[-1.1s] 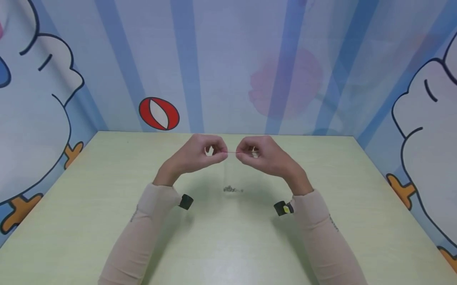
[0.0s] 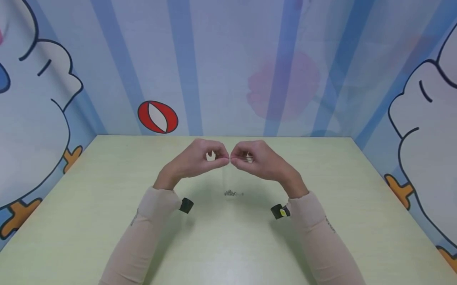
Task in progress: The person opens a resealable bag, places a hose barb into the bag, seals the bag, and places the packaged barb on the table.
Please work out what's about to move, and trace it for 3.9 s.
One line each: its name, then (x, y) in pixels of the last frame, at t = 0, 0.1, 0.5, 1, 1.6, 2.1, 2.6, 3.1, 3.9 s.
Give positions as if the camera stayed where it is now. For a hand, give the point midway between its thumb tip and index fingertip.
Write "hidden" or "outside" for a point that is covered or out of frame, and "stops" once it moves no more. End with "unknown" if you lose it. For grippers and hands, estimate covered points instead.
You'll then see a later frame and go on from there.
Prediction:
clear resealable bag with metal hose barb: (240, 178) (240, 178) (237, 180) (233, 179) (231, 177) (234, 177) (234, 183) (232, 197) (232, 191)
left hand: (228, 162) (229, 163) (228, 165) (222, 164) (217, 161) (216, 163) (215, 171) (214, 179) (216, 170)
right hand: (231, 161) (231, 161) (231, 162) (233, 163) (240, 160) (242, 161) (242, 168) (241, 176) (240, 166)

